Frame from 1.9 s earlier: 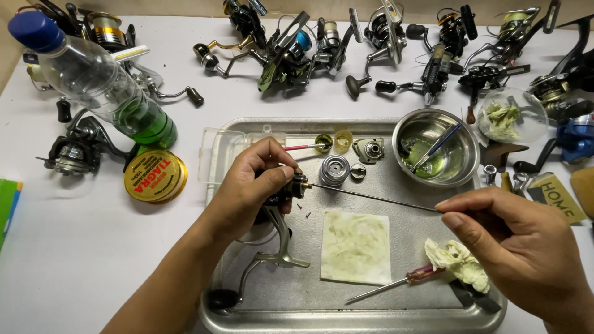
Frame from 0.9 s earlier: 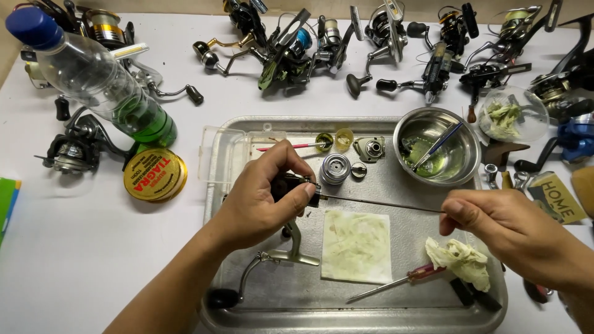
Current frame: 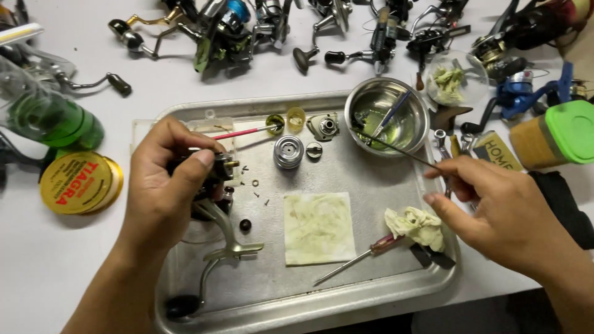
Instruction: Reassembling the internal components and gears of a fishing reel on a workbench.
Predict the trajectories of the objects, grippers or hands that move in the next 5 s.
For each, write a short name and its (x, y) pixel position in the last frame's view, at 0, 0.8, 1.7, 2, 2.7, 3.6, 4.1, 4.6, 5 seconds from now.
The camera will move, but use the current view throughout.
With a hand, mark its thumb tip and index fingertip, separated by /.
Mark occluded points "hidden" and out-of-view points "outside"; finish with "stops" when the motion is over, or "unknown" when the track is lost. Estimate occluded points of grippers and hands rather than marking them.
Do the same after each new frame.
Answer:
black fishing reel body with silver foot and crank: (206, 186) (211, 189) (208, 185) (212, 188) (209, 185) (212, 188) (213, 189) (219, 195) (219, 198)
long thin screwdriver with red handle: (422, 161) (418, 221) (428, 211) (386, 175) (343, 169) (343, 172) (344, 172) (350, 182) (347, 180)
crumpled stained tissue: (415, 226) (420, 229) (400, 230) stops
left hand: (208, 153)/(205, 154) (217, 161)/(215, 159) (219, 175)/(217, 158) (232, 180)/(224, 160) (227, 176)/(225, 160) (231, 179)/(229, 163) (232, 183)/(231, 164) (237, 195)/(238, 173) (242, 196)/(240, 177)
right hand: (432, 201)/(430, 180) (427, 234)/(437, 233) (449, 231)/(460, 227) (422, 181)/(416, 171) (383, 163)/(379, 164) (382, 170)/(379, 164) (382, 174)/(381, 165) (390, 170)/(374, 172) (383, 176)/(386, 183)

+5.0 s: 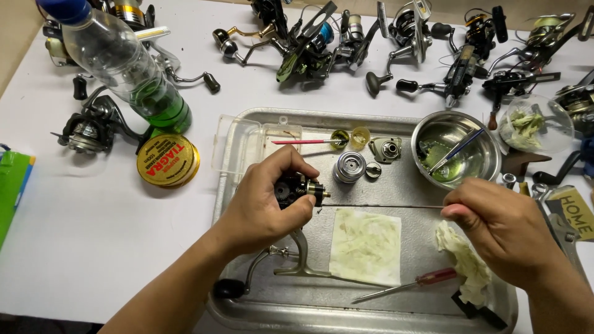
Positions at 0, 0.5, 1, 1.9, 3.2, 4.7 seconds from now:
long thin screwdriver with red handle: (408, 207) (402, 197) (401, 197) (403, 198) (400, 200) (406, 208)
left hand: (313, 200)/(313, 183) (307, 190)/(305, 173) (305, 190)/(304, 172) (306, 191)/(305, 174) (306, 194)/(307, 175) (308, 215)/(319, 191)
right hand: (450, 210)/(450, 218) (428, 205)/(436, 193) (432, 204)/(434, 194) (425, 206)/(445, 203) (420, 207)/(443, 202) (438, 216)/(438, 214)

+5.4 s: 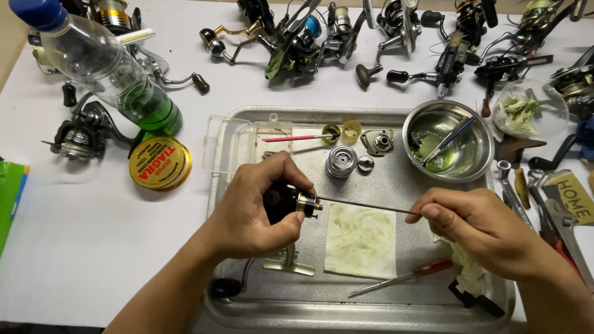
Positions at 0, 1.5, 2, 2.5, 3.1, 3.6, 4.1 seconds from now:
long thin screwdriver with red handle: (394, 210) (392, 188) (393, 188) (392, 188) (393, 189) stops
left hand: (299, 218)/(306, 195) (300, 203)/(301, 179) (301, 203)/(300, 181) (299, 202)/(299, 179) (299, 202)/(301, 180) (299, 204)/(300, 180) (304, 206)/(304, 186)
right hand: (426, 208)/(410, 226) (426, 194)/(422, 186) (423, 196)/(426, 190) (420, 200)/(437, 189) (422, 194)/(428, 191) (416, 202)/(435, 190) (413, 196)/(422, 186)

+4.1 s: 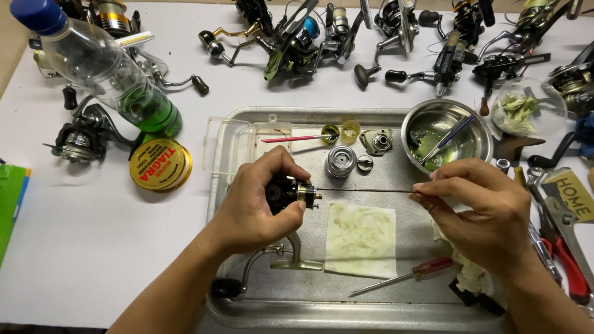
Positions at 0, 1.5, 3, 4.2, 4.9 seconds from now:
long thin screwdriver with red handle: (392, 191) (392, 204) (393, 208) (390, 205) (392, 194)
left hand: (301, 206)/(302, 185) (303, 208)/(308, 192) (310, 215)/(311, 196) (302, 209)/(305, 189) (297, 201)/(298, 184)
right hand: (410, 194)/(419, 184) (410, 207)/(413, 207) (412, 219)/(407, 208) (418, 216)/(402, 206) (423, 204)/(423, 185)

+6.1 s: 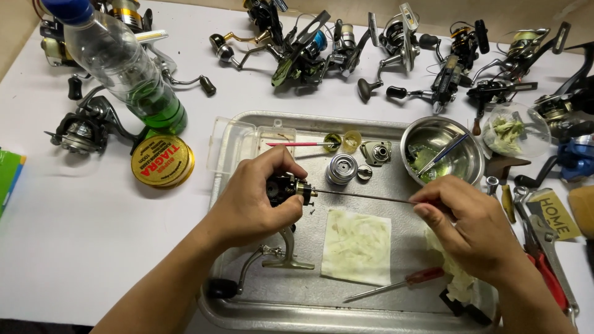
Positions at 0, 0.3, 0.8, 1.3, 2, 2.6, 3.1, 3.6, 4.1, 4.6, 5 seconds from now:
black fishing reel body with silver foot and crank: (283, 196) (284, 197) (288, 201) (293, 205) (289, 197) (291, 200) stops
long thin screwdriver with red handle: (388, 199) (388, 199) (391, 204) (390, 207) (389, 216) (385, 216) (385, 216) (386, 214) (388, 216) (389, 214) (398, 206)
left hand: (300, 200)/(301, 182) (301, 201)/(302, 183) (306, 208)/(306, 190) (311, 212)/(311, 194) (308, 200)/(306, 183) (310, 204)/(308, 187) (309, 203)/(307, 187) (310, 204)/(308, 188) (314, 208)/(311, 192) (312, 205)/(310, 188) (311, 210)/(311, 190)
right hand: (419, 209)/(414, 204) (414, 212)/(410, 192) (404, 211)/(417, 205) (398, 208)/(408, 208) (395, 220)/(402, 214) (393, 220)/(397, 215) (390, 222)/(399, 219) (395, 217)/(399, 215) (392, 224)/(407, 217) (394, 215)/(403, 213) (406, 210)/(409, 210)

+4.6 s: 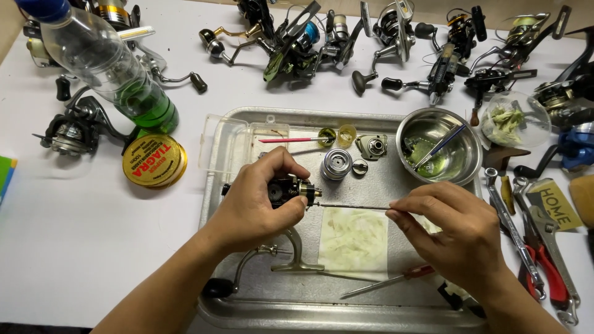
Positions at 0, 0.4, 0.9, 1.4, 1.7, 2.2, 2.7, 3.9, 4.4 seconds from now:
black fishing reel body with silver foot and crank: (285, 198) (285, 200) (279, 193) (284, 198) (278, 196) (269, 189) (260, 183) (254, 179) (260, 184)
long thin screwdriver with red handle: (382, 209) (392, 200) (373, 245) (369, 255) stops
tiny metal screw: hidden hidden hidden hidden hidden (295, 177) (307, 160) (286, 202) (286, 202)
left hand: (304, 201)/(302, 184) (303, 206)/(303, 186) (295, 191)/(297, 173) (300, 198)/(302, 180) (295, 193)/(297, 176) (287, 186)/(288, 167) (278, 175)/(277, 159) (271, 169)/(271, 153) (278, 177)/(279, 162)
right hand: (388, 209)/(397, 207) (400, 204)/(403, 204) (375, 247)/(378, 244) (361, 236)/(366, 225) (321, 206)/(315, 176) (298, 185)/(298, 175) (310, 166)/(313, 156) (325, 183)/(322, 180) (295, 195)/(305, 187)

